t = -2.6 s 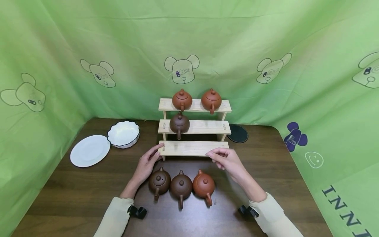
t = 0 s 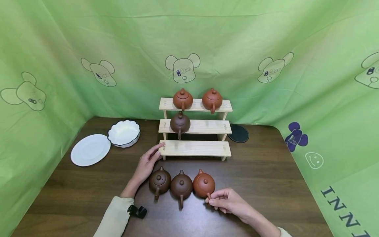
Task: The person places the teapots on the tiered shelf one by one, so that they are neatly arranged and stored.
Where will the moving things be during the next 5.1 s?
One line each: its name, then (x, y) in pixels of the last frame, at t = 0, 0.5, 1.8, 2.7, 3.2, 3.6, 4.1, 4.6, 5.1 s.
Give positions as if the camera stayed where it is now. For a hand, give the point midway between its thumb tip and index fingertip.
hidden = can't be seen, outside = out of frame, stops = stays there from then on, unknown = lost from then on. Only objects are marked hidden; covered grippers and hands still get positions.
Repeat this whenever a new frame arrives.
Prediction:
reddish-orange clay teapot: (204, 185) (204, 185) (211, 162) (213, 141) (211, 133) (208, 128) (208, 124) stops
right hand: (210, 204) (209, 205) (216, 180) (215, 156) (211, 145) (208, 139) (208, 135) (208, 133) (212, 136)

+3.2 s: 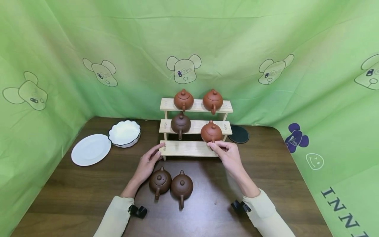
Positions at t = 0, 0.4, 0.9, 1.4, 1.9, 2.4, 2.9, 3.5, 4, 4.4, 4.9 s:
reddish-orange clay teapot: (211, 133) (209, 128) (208, 125) stops
right hand: (212, 145) (209, 140) (208, 135) (209, 134) (212, 136) (217, 141) (218, 146) (214, 158) (210, 169) (204, 183) (195, 200)

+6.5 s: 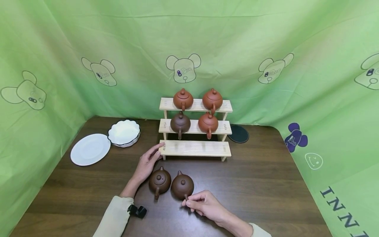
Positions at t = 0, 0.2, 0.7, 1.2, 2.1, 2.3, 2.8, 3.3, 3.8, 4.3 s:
dark brown clay teapot: (182, 186) (183, 186) (186, 178) (185, 166) (182, 150) stops
right hand: (186, 207) (186, 207) (190, 201) (186, 184) (180, 164) (180, 162) (180, 160) (183, 160) (189, 161) (190, 163)

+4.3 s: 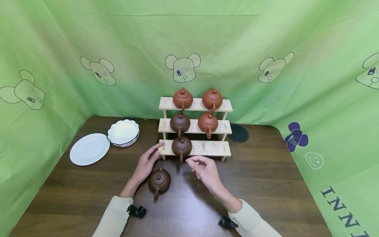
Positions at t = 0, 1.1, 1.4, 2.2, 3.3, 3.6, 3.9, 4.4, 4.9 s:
dark brown clay teapot: (159, 181) (159, 181) (159, 181) (159, 181) (165, 184) (165, 184) (167, 186) (177, 183) (192, 179)
right hand: (190, 163) (173, 192) (170, 196) (160, 203) (174, 201) (170, 201) (173, 201) (183, 199) (197, 196)

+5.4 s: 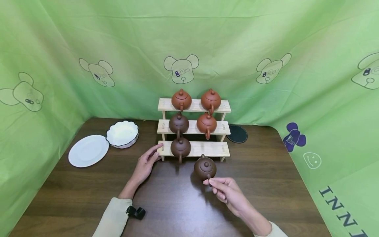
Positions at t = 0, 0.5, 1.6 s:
dark brown clay teapot: (205, 169) (213, 157) (212, 147)
right hand: (209, 184) (215, 170) (213, 157)

